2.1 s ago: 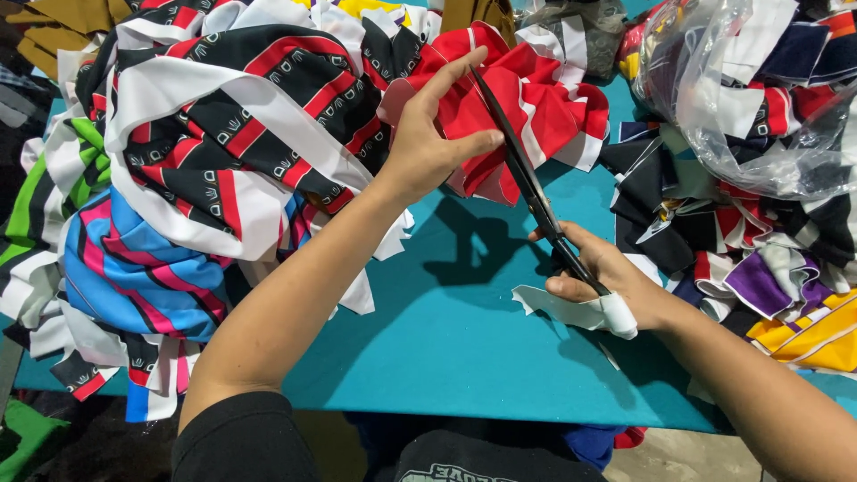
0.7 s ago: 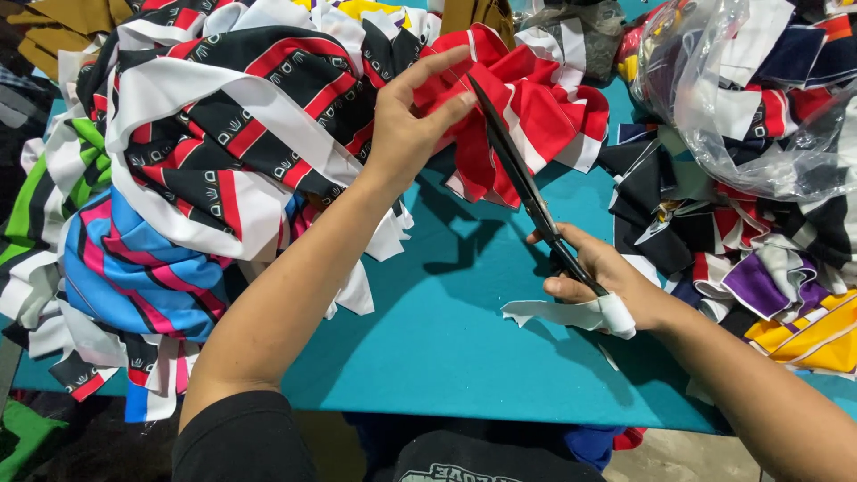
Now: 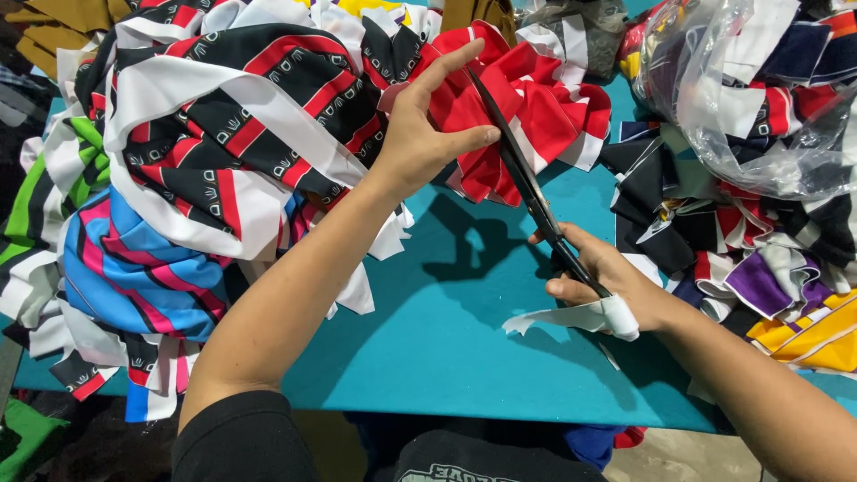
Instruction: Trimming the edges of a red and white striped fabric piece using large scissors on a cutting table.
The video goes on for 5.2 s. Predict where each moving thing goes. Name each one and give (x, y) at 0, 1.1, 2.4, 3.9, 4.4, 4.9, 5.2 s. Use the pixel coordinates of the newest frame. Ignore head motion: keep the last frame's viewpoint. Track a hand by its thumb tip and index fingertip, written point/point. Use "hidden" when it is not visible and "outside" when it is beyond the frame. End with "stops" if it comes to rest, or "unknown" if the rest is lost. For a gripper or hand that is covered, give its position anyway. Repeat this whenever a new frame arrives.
left hand: (492, 130)/(475, 48) (450, 84)/(459, 52) (498, 135)/(476, 48) (488, 131)/(466, 41) (493, 133)/(467, 48) (493, 132)/(468, 45) (454, 83)/(447, 34)
right hand: (549, 287)/(528, 240) (550, 286)/(526, 236) (552, 287)/(528, 238) (600, 281)/(550, 207) (585, 283)/(547, 205) (566, 284)/(550, 204) (563, 282)/(548, 203)

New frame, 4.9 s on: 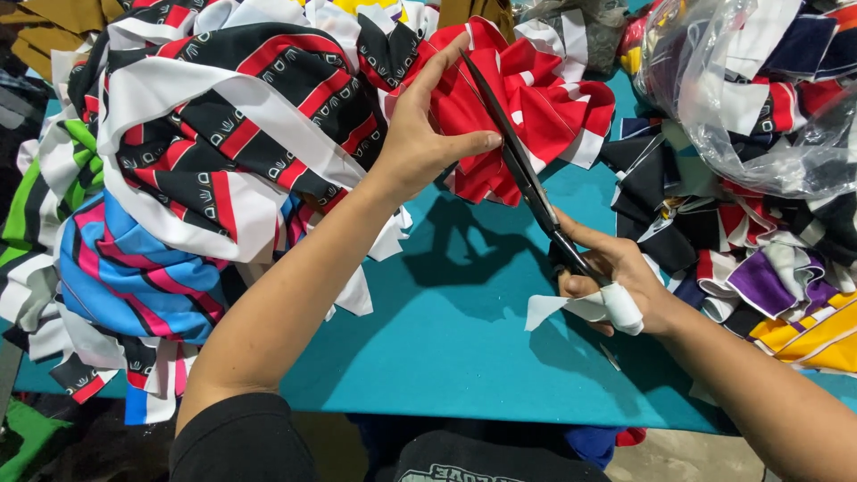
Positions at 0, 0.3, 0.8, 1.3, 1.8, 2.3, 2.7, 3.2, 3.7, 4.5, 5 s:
left hand: (489, 132)/(464, 44) (450, 83)/(442, 32) (466, 110)/(456, 50) (481, 122)/(460, 44) (457, 95)/(453, 45) (473, 116)/(464, 54) (486, 126)/(464, 46) (477, 113)/(464, 46) (453, 90)/(442, 42) (428, 73)/(435, 40) (454, 96)/(448, 51)

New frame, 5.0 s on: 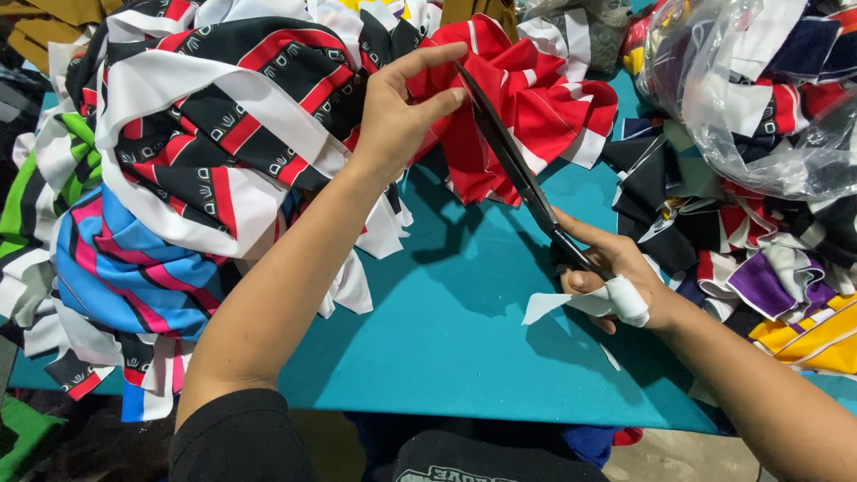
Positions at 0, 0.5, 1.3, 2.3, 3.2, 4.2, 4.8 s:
left hand: (458, 93)/(453, 47) (488, 119)/(468, 40) (496, 127)/(468, 43) (493, 124)/(468, 42) (494, 120)/(471, 40) (481, 103)/(470, 38) (476, 105)/(464, 51)

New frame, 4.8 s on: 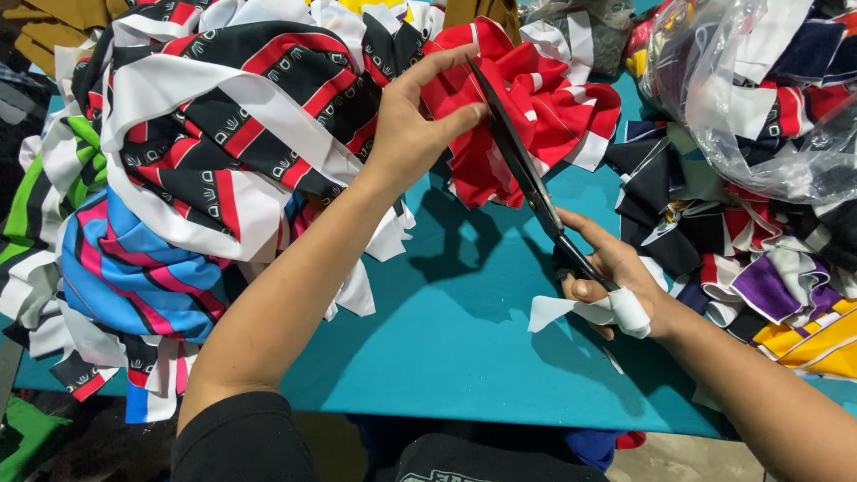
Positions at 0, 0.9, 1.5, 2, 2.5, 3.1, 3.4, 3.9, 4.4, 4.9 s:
left hand: (479, 107)/(467, 53) (496, 124)/(472, 45) (476, 112)/(467, 44) (501, 125)/(476, 41) (477, 99)/(466, 38) (452, 83)/(447, 34) (467, 91)/(454, 26) (500, 116)/(469, 22) (512, 129)/(475, 38) (508, 131)/(477, 40)

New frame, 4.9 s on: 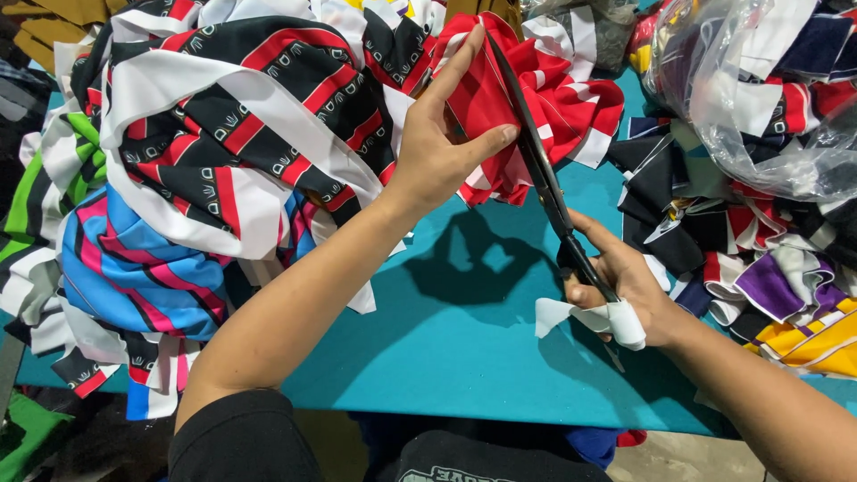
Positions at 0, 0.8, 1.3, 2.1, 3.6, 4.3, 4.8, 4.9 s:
left hand: (510, 128)/(478, 36) (487, 106)/(465, 25) (520, 130)/(478, 19) (514, 132)/(481, 31) (488, 107)/(476, 30) (503, 130)/(481, 29) stops

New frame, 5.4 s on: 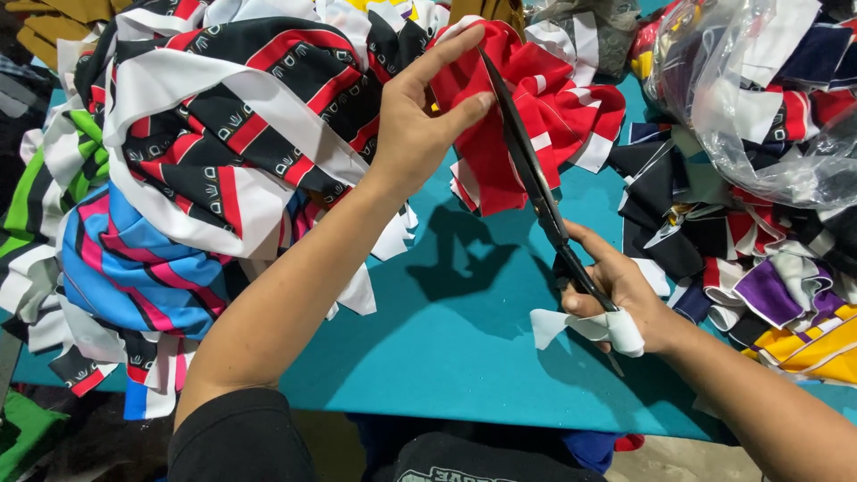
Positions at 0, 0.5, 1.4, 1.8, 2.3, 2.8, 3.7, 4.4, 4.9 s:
left hand: (480, 98)/(470, 37) (513, 130)/(488, 37) (506, 121)/(485, 32) (515, 135)/(485, 36) (500, 113)/(484, 36) (511, 126)/(481, 33) (487, 102)/(479, 41) (516, 140)/(482, 35) (513, 141)/(485, 39)

